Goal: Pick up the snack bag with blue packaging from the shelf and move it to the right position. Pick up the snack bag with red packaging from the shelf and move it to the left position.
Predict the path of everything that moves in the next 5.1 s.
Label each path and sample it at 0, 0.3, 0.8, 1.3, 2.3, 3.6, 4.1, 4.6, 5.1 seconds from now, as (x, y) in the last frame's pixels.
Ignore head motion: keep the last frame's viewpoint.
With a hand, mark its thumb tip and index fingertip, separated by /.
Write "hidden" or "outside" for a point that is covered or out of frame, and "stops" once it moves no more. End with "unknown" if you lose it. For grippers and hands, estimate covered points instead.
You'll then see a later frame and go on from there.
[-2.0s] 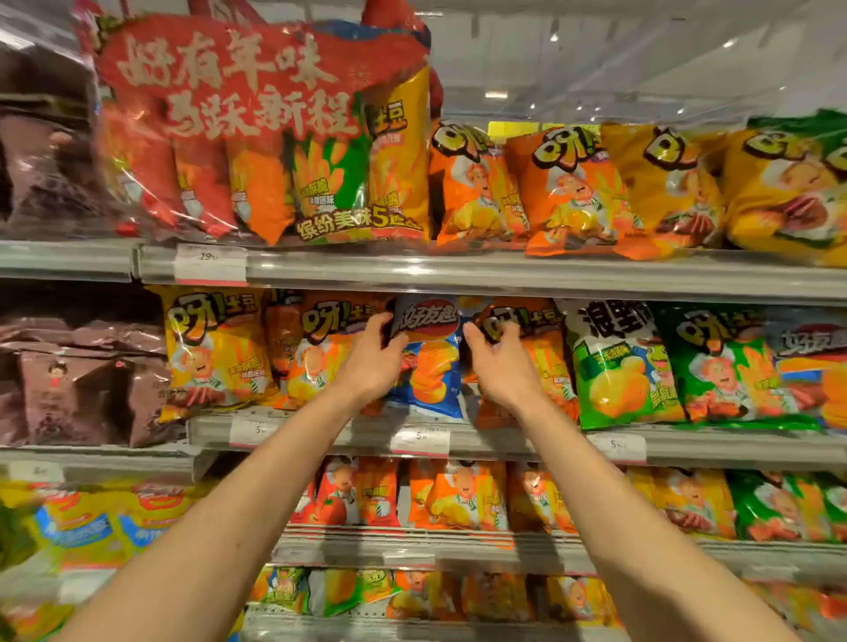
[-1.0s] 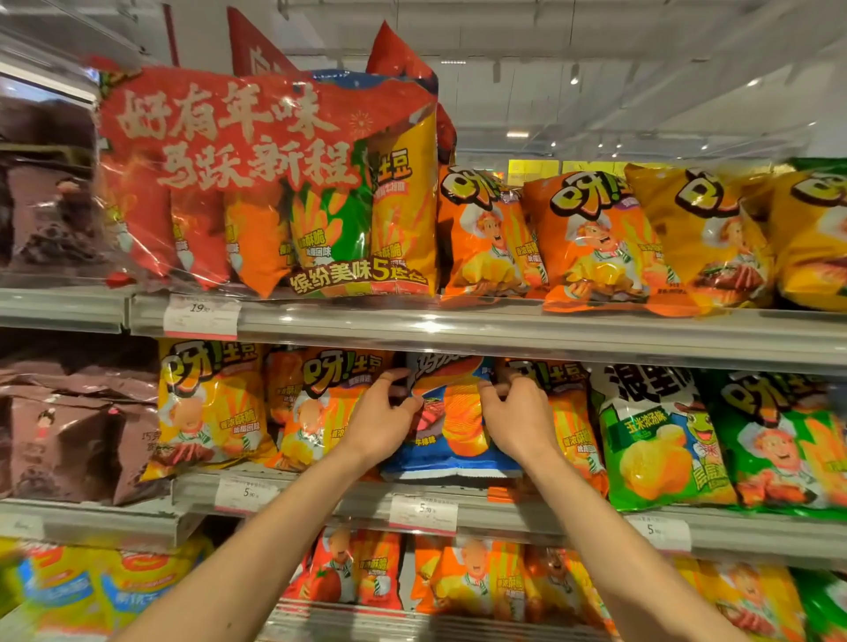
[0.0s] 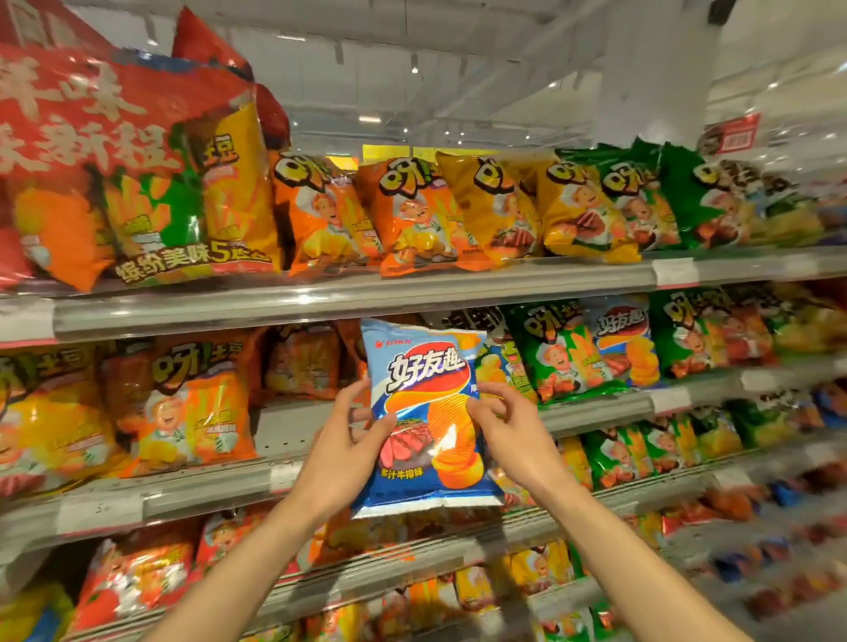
blue chip bag: (426, 417) (637, 418) outside outside outside outside outside outside outside
left hand: (392, 414)/(374, 377) (577, 412)/(547, 375) (836, 391)/(799, 358) outside/(843, 326) outside outside outside outside outside
right hand: (470, 400)/(471, 388) (646, 403)/(644, 391) outside outside outside outside outside outside outside

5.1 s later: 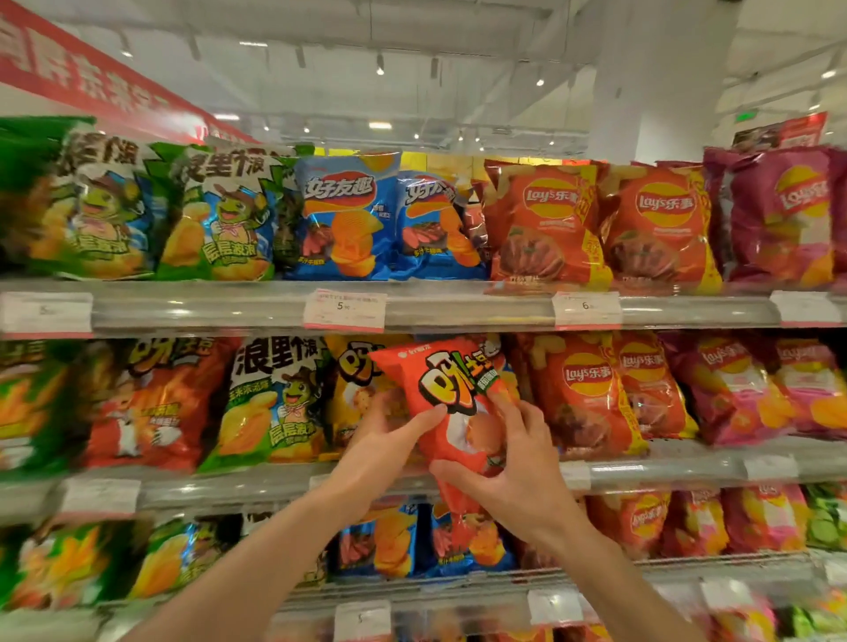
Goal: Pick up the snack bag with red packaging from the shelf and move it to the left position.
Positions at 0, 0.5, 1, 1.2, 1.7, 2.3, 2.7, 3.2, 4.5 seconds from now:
red tomato snack bag: (453, 417) (183, 494) outside outside outside outside outside outside outside
left hand: (445, 407)/(413, 384) (154, 471)/(137, 444) outside outside outside outside outside outside outside
right hand: (437, 464)/(487, 384) (206, 477)/(232, 432) outside outside outside outside outside outside outside

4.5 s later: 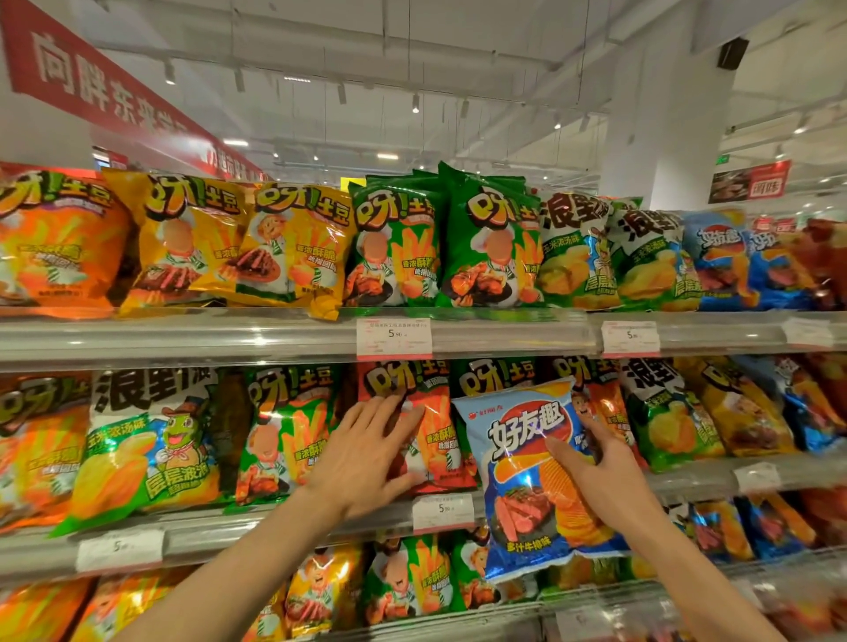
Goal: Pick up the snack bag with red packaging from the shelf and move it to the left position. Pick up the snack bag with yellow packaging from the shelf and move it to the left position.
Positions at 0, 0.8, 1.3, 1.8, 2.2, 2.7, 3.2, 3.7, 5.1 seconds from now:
red tomato snack bag: (417, 424) (404, 419) stops
blue chip bag: (532, 477) (525, 471) (557, 481) outside outside (820, 410) (807, 415) (822, 428) (793, 399)
yellow potato snack bag: (736, 405) (736, 405) (736, 405) (736, 405) (736, 405) (738, 404) (740, 403) (715, 398) outside
left hand: (427, 469)/(415, 404) (424, 458)/(413, 419) (537, 486)/(499, 416) (826, 495)/(758, 424) outside/(839, 403) (805, 406)/(737, 367) (754, 418)/(704, 379) (758, 432)/(708, 390) (739, 402)/(705, 374)
right hand: (548, 436)/(567, 410) (545, 435)/(563, 415) (566, 441)/(578, 429) (837, 451)/(839, 438) outside (785, 381)/(771, 372) (776, 386)/(775, 368) (752, 400)/(748, 374) outside

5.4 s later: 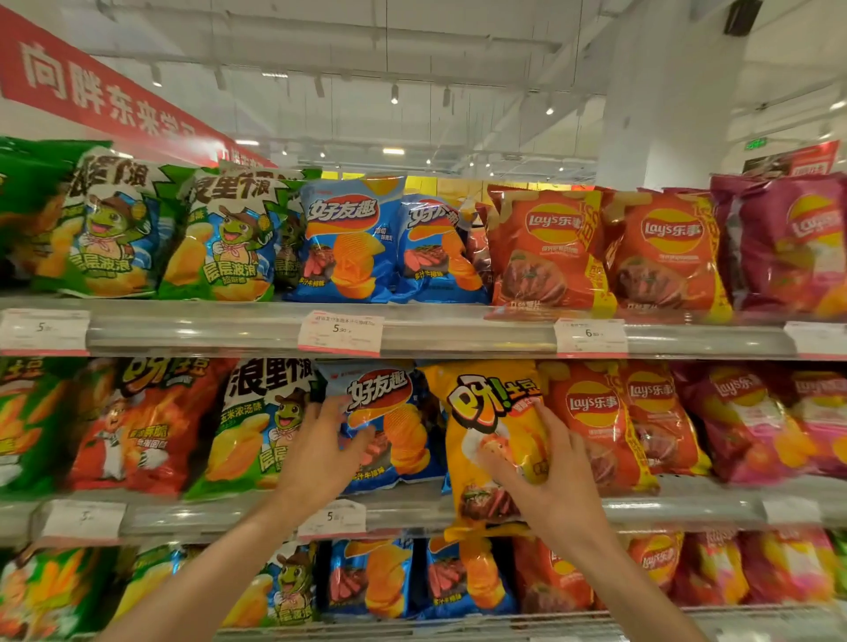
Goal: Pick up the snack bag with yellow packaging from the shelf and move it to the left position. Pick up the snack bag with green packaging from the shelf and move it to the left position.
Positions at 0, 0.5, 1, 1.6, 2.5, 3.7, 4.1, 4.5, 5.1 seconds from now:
yellow potato snack bag: (492, 443) (404, 460) (101, 529) outside outside outside outside outside outside
left hand: (372, 427)/(350, 398) (374, 454)/(356, 430) (17, 534)/(12, 497) outside outside outside outside outside outside
right hand: (486, 456)/(537, 396) (415, 481)/(448, 409) (23, 573)/(143, 448) outside outside outside outside outside outside

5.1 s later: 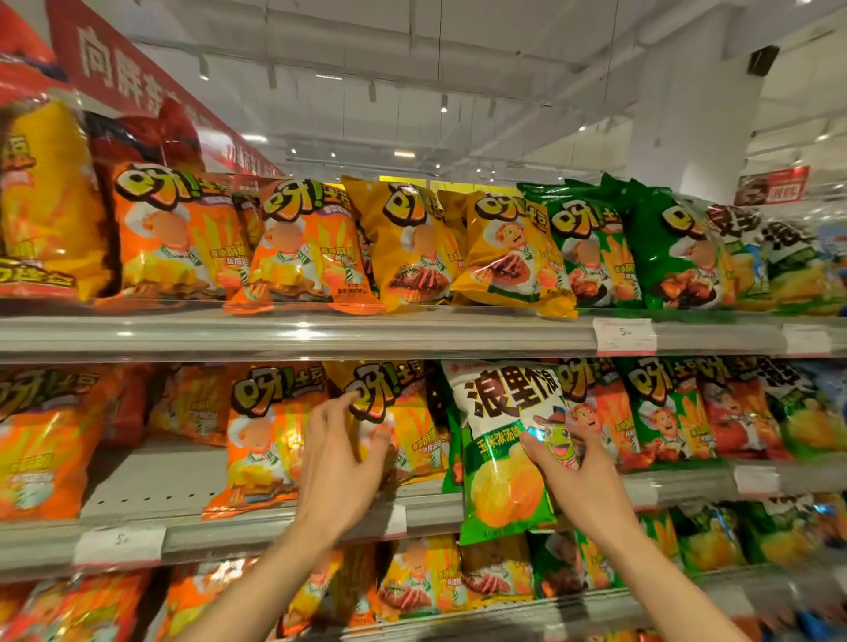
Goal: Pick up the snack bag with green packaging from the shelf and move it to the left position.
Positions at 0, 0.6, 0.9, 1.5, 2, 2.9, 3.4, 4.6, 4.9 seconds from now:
green and white corn snack bag: (513, 447) (583, 479) outside outside outside outside (844, 415) outside outside
red tomato snack bag: (738, 408) (738, 408) (738, 408) (738, 408) (740, 405) (742, 400) outside outside outside
left hand: (388, 427)/(358, 390) (571, 499)/(514, 438) (844, 537)/(757, 474) outside outside/(783, 399) (825, 451)/(748, 405) (808, 423)/(745, 385) outside/(839, 421) outside/(796, 438)
right hand: (526, 436)/(560, 420) (587, 465)/(610, 454) (841, 500)/(833, 488) outside outside/(839, 420) (759, 404)/(759, 392) outside outside outside

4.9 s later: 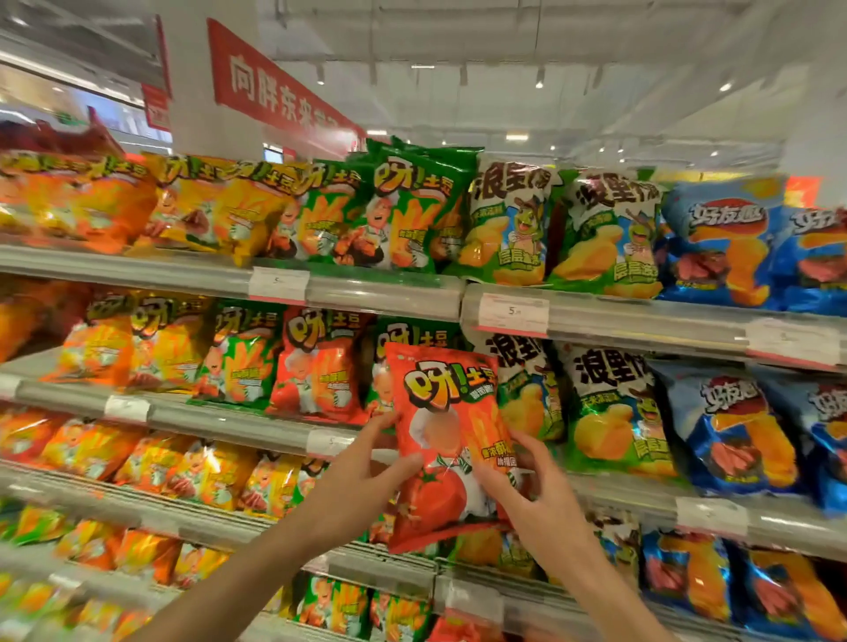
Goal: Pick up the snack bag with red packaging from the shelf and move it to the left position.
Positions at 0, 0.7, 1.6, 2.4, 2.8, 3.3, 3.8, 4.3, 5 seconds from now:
red tomato snack bag: (447, 446) outside outside outside (14, 321) outside outside outside outside
left hand: (422, 452)/(404, 404) outside outside outside/(3, 293) outside/(9, 295) outside outside outside outside
right hand: (482, 467)/(504, 422) outside/(54, 380) outside/(28, 308) (17, 336)/(55, 312) (32, 325)/(87, 318) outside/(1, 298) outside outside outside

